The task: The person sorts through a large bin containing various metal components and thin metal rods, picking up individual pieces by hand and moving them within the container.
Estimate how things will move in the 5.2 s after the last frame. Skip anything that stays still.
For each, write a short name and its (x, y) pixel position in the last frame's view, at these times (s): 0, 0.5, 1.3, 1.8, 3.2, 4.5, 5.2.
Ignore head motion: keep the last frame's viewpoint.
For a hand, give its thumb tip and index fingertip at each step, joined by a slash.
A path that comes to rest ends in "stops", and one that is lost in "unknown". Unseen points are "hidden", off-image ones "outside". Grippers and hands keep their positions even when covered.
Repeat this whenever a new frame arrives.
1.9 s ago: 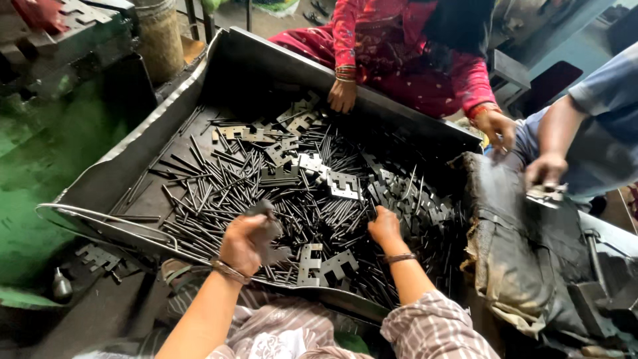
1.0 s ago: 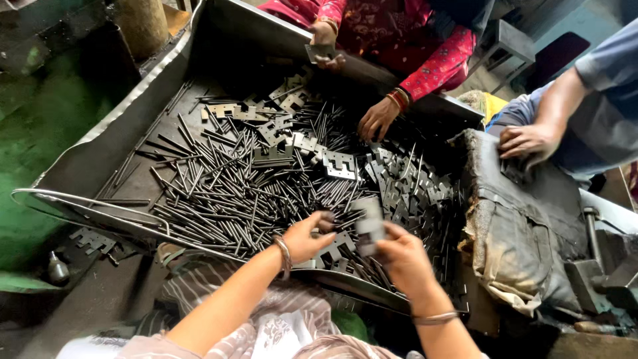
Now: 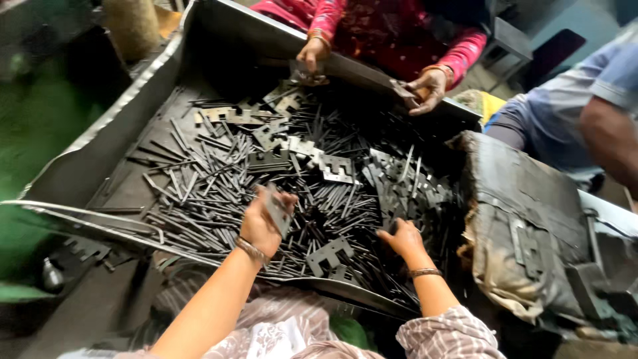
shiny notched hinge plate: (276, 211) (286, 219) (245, 225) (320, 256) hidden hidden hidden
dark notched hinge plate: (390, 225) (390, 233) (397, 223) (332, 275) hidden hidden hidden
grey notched hinge plate: (329, 256) (329, 256) (329, 256) (329, 256) (328, 240) (306, 247) (244, 205)
dark notched hinge plate: hidden hidden hidden hidden (400, 260) (378, 258) (371, 239)
left hand: (278, 200)/(287, 202) (281, 218)/(282, 213) (253, 207)/(260, 207) (292, 220)/(315, 229) (309, 233)/(306, 229) (296, 250)/(296, 247) (234, 196)/(241, 194)
right hand: (380, 233)/(400, 220) (380, 244)/(395, 227) (404, 223)/(404, 214) (332, 276)/(331, 251) (400, 269)/(412, 260) (383, 270)/(388, 249) (378, 254)/(374, 237)

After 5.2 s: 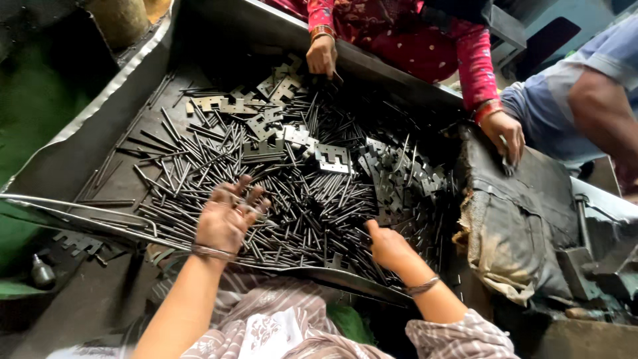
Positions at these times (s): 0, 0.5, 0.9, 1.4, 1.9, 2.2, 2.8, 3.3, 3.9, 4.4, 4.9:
grey notched hinge plate: (240, 203) (298, 237) (335, 232) (511, 216) hidden hidden hidden hidden hidden hidden hidden
dark notched hinge plate: (367, 231) (357, 227) (347, 245) (516, 220) hidden hidden hidden hidden hidden hidden hidden
dull notched hinge plate: (263, 151) (263, 151) (263, 151) (263, 151) (263, 151) (263, 151) (263, 151) (265, 155) (271, 255) stops
shiny notched hinge plate: (333, 160) (333, 160) (333, 160) (333, 160) (306, 153) (295, 151) (278, 147) (285, 148) (307, 230) stops
shiny notched hinge plate: (299, 138) (299, 138) (299, 138) (299, 138) (299, 138) (299, 138) (299, 138) (299, 138) (299, 138) (242, 150) (284, 235)
left hand: (229, 192)/(236, 190) (270, 202)/(299, 207) (326, 224)/(324, 218) (219, 220)/(199, 189) (207, 218)/(189, 201) (208, 220)/(193, 205) (208, 220)/(193, 209) (209, 217)/(194, 206) (211, 218)/(197, 203) (212, 219)/(197, 203) (207, 214)/(195, 201)
right hand: (374, 246)/(370, 229) (355, 254)/(358, 224) (358, 244)/(354, 225) (503, 227)/(513, 219) (281, 183)/(298, 138) (270, 169)/(295, 130) (270, 161)/(296, 138) (278, 163)/(294, 143) (255, 166)/(250, 147) (247, 149)/(246, 145) (309, 196)/(309, 177)

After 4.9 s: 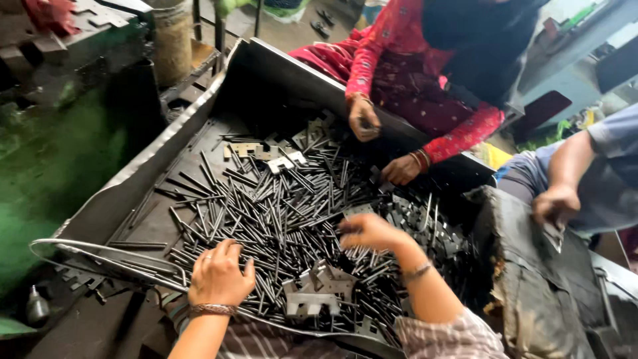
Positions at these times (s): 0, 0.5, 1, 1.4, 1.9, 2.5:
grey notched hinge plate: (357, 212) (353, 223) (348, 221) (346, 215) (370, 220) (313, 293)
right hand: (345, 247)/(343, 226) (363, 236)/(367, 201) (353, 224)/(368, 197) (345, 221)/(359, 202) (371, 229)/(374, 211) (365, 292)/(362, 268)

